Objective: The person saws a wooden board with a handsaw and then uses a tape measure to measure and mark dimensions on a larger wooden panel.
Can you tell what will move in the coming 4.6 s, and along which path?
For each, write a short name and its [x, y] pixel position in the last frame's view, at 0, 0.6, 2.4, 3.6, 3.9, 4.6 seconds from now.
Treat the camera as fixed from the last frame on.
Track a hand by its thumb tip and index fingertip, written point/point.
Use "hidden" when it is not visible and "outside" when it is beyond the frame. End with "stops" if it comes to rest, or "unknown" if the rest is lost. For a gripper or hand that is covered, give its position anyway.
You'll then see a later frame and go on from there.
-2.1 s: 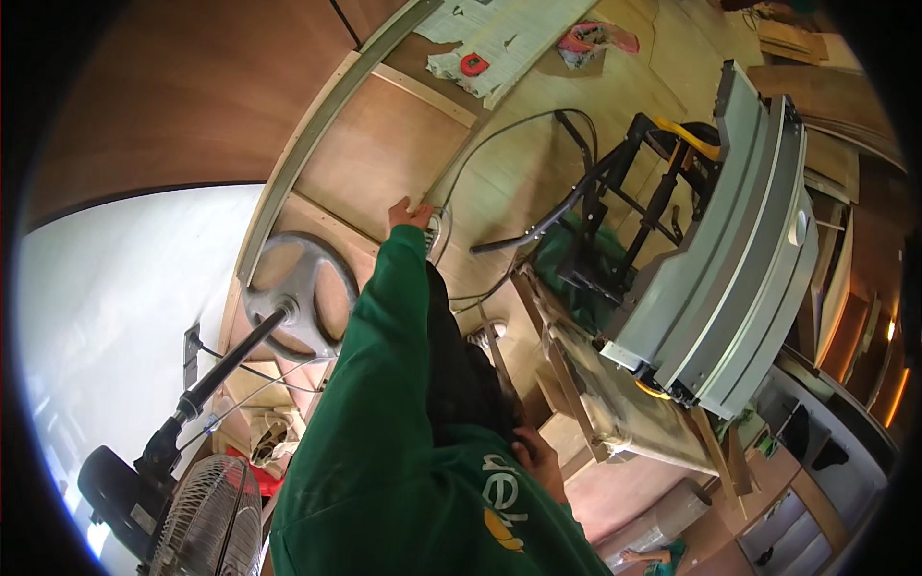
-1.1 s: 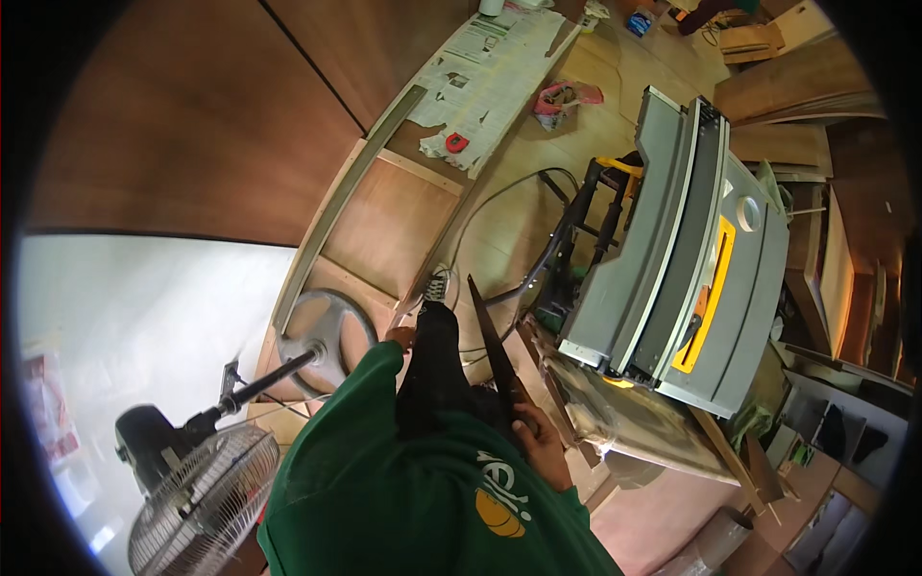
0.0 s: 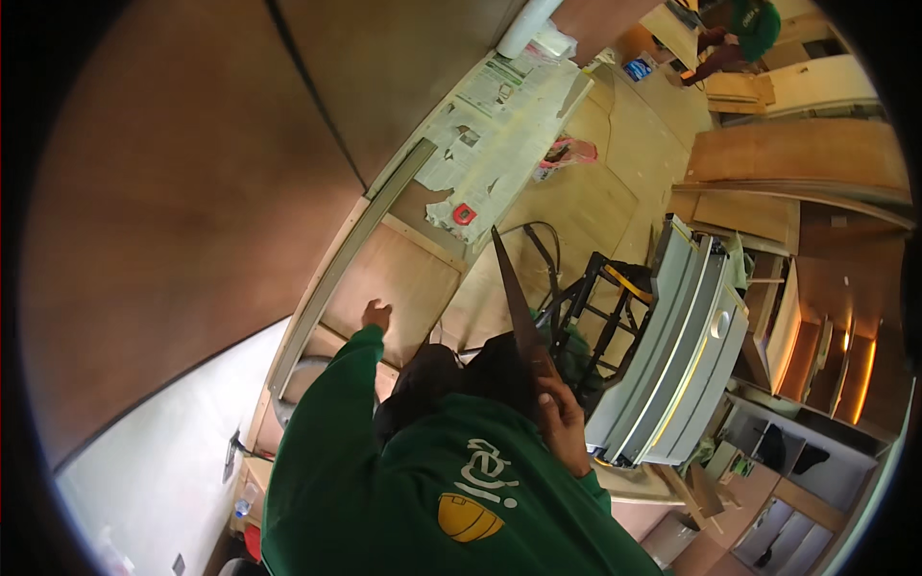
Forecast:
handsaw with wooden handle: [521, 317] [536, 285] [656, 169] [666, 188] [691, 173] [732, 194]
red tape measure with yellow blade: [462, 215] hidden [446, 159] [466, 164] [447, 168] [496, 95]
left hand: [389, 311]/[382, 300] [469, 240]/[473, 212] [458, 173]/[441, 164] [470, 165]/[447, 136] [463, 157]/[446, 130] [510, 106]/[503, 109]
right hand: [543, 395]/[540, 380] [584, 357]/[578, 345] [696, 210]/[691, 205] [714, 220]/[708, 218] [713, 204]/[706, 199] [748, 190]/[742, 191]

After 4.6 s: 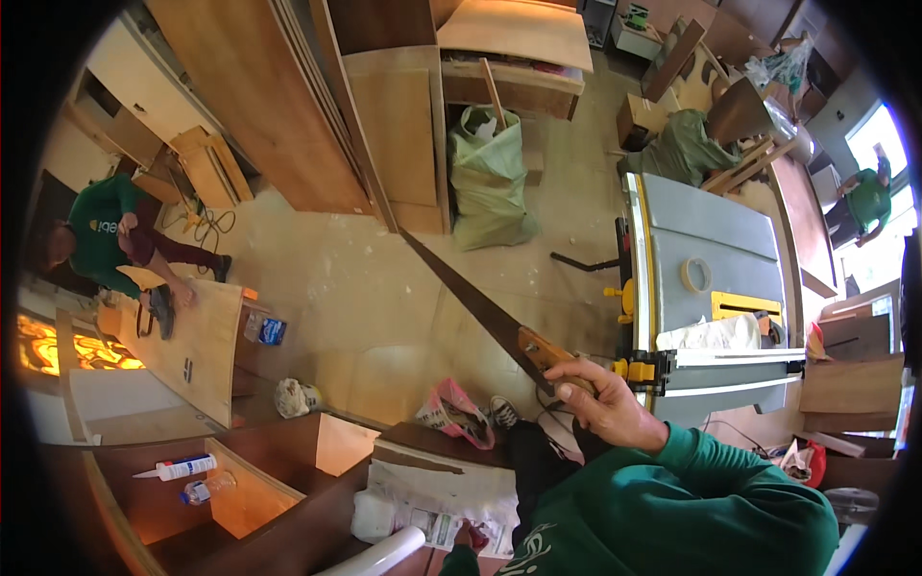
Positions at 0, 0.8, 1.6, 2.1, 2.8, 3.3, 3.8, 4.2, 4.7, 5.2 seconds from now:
handsaw with wooden handle: [493, 317] [490, 309] [580, 190] [604, 123] [527, 49] [491, 47] stops
red tape measure with yellow blade: [477, 539] hidden [405, 419] [384, 346] [400, 274] [413, 219] [495, 115] [594, 90] [596, 77] [563, 73]
short yellow pencil: hidden hidden hidden hidden hidden hidden hidden [683, 48] [640, 63] [609, 56]
left hand: [466, 512]/[477, 520] [453, 494]/[459, 502] [409, 394]/[412, 407] [390, 323]/[398, 337] [404, 278]/[416, 294] [408, 200]/[415, 209] [491, 101]/[495, 111] [586, 72]/[597, 94] [584, 65]/[596, 76] [559, 63]/[563, 71]
right hand: [563, 390]/[549, 378] [563, 394]/[548, 382] [632, 264]/[621, 251] [651, 177]/[641, 168] [537, 65]/[530, 56] outside outside [681, 51]/[678, 47] [639, 62]/[638, 66] [613, 57]/[605, 56]

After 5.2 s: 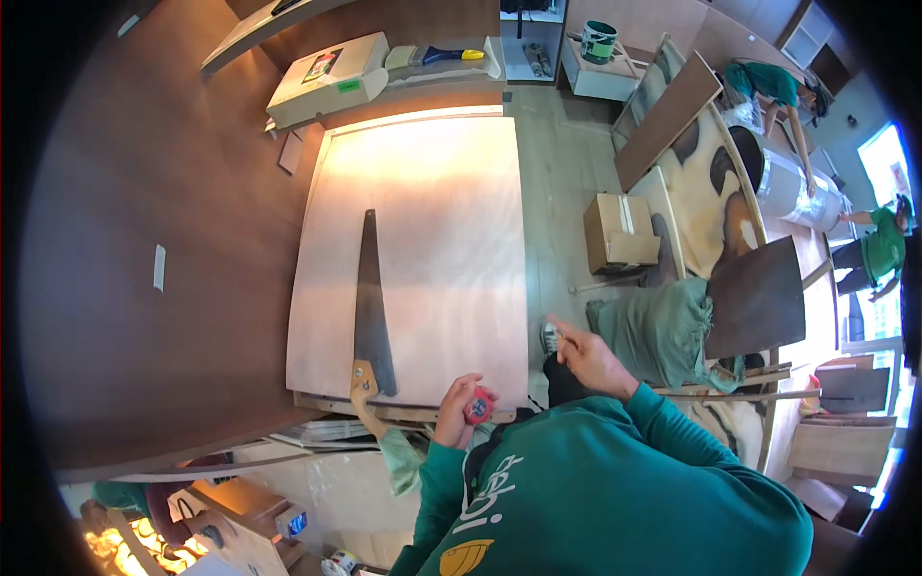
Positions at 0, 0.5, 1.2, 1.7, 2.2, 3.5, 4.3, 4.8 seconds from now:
red tape measure with yellow blade: [478, 406] [507, 328] [552, 324] [610, 307] [629, 231] [629, 140] [598, 137] [591, 134]
short yellow pencil: [558, 336] [519, 292] [556, 315] hidden hidden hidden hidden hidden
left hand: [470, 382]/[480, 378] [480, 327]/[493, 317] [542, 308]/[548, 311] [372, 363]/[376, 362] [394, 275]/[401, 271] [526, 155]/[496, 146] [532, 184]/[497, 153] [527, 186]/[494, 155]
right hand: [565, 342]/[552, 328] [508, 299]/[501, 292] [563, 324]/[561, 314] [604, 316]/[605, 316] [623, 243]/[628, 252] [606, 133]/[618, 140] [588, 133]/[600, 140] [583, 131]/[588, 137]

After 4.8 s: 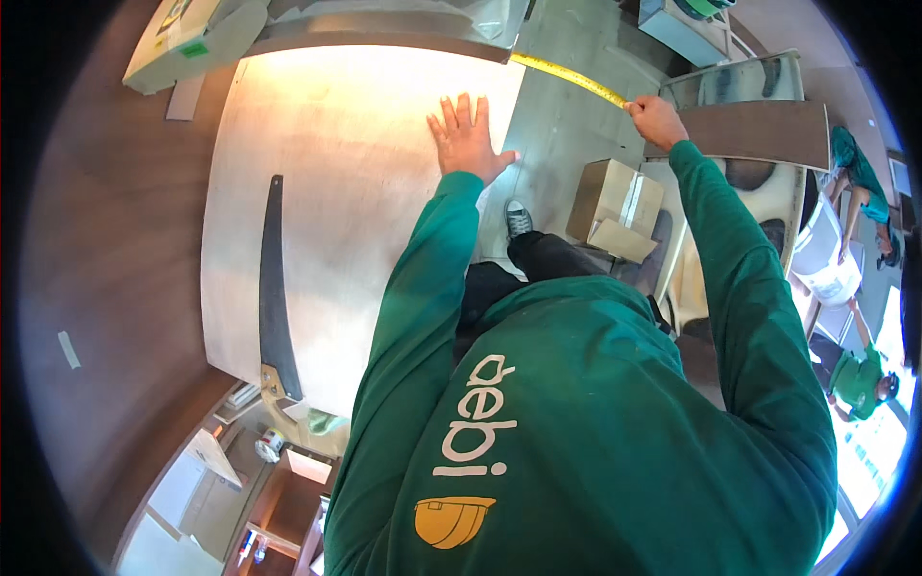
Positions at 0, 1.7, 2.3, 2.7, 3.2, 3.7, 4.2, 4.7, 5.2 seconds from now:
red tape measure with yellow blade: [637, 111] [636, 99] stops
right hand: [628, 103]/[631, 110] [630, 90]/[632, 95] stops

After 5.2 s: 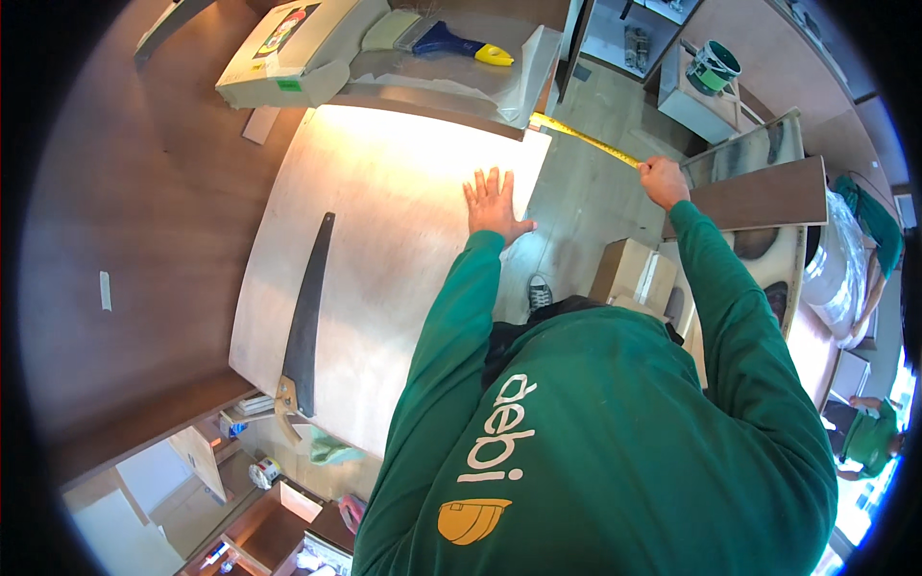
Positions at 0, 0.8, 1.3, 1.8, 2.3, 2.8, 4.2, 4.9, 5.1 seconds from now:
red tape measure with yellow blade: [645, 170] [624, 298] [637, 269] [651, 213] [626, 164] [625, 163] [632, 176] [636, 191] [636, 195]
left hand: [531, 225]/[507, 171] [478, 205]/[486, 210] [493, 206]/[502, 215] [461, 291]/[468, 284] [421, 374]/[432, 363] [415, 381]/[424, 369] [391, 401]/[399, 389] [366, 437]/[370, 444] [364, 436]/[379, 435]
right hand: [642, 163]/[646, 169] [615, 285]/[621, 300] [623, 254]/[628, 268] [629, 194]/[636, 208] [615, 161]/[622, 172] [617, 161]/[621, 168] [619, 166]/[626, 177] [616, 178]/[622, 188] [615, 184]/[621, 194]

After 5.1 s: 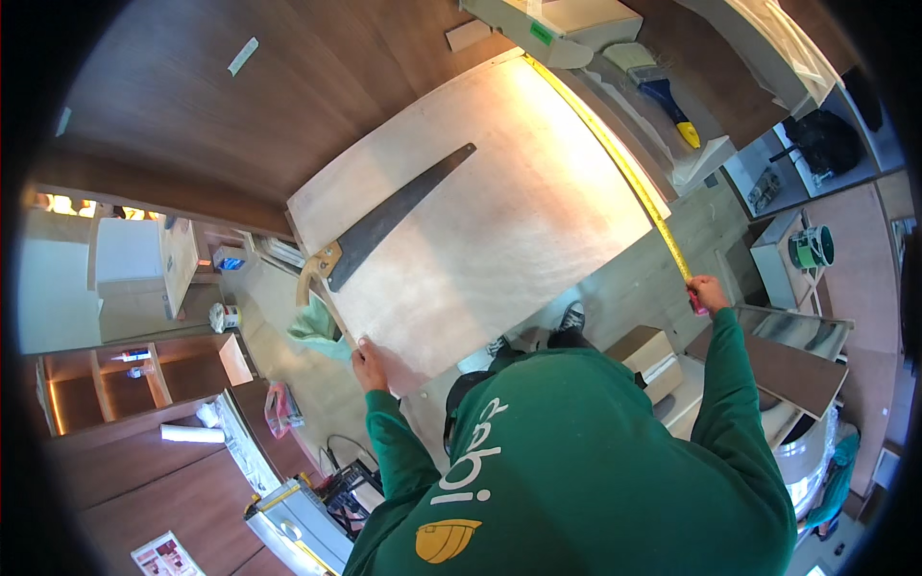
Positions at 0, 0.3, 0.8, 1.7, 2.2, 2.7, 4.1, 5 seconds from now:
red tape measure with yellow blade: [697, 300] [694, 313] [672, 320] [678, 309] [687, 307] [684, 309] [643, 264] [643, 258]
large plywood panel: [470, 216] [463, 228] [458, 231] [526, 219] stops
short yellow pencil: hidden hidden hidden hidden hidden hidden [664, 262] [651, 248]
left hand: [359, 340]/[368, 349] [350, 349]/[359, 354] [334, 356]/[336, 363] [655, 243]/[659, 231] [668, 257]/[665, 244] [643, 238]/[645, 241] [643, 255]/[648, 263] [643, 255]/[649, 262]
right hand: [688, 280]/[687, 291] [684, 294]/[684, 305] [669, 307]/[665, 317] [679, 303]/[677, 308] [686, 301]/[684, 306] [684, 302]/[683, 309] [658, 254]/[649, 250] [647, 246]/[649, 247]

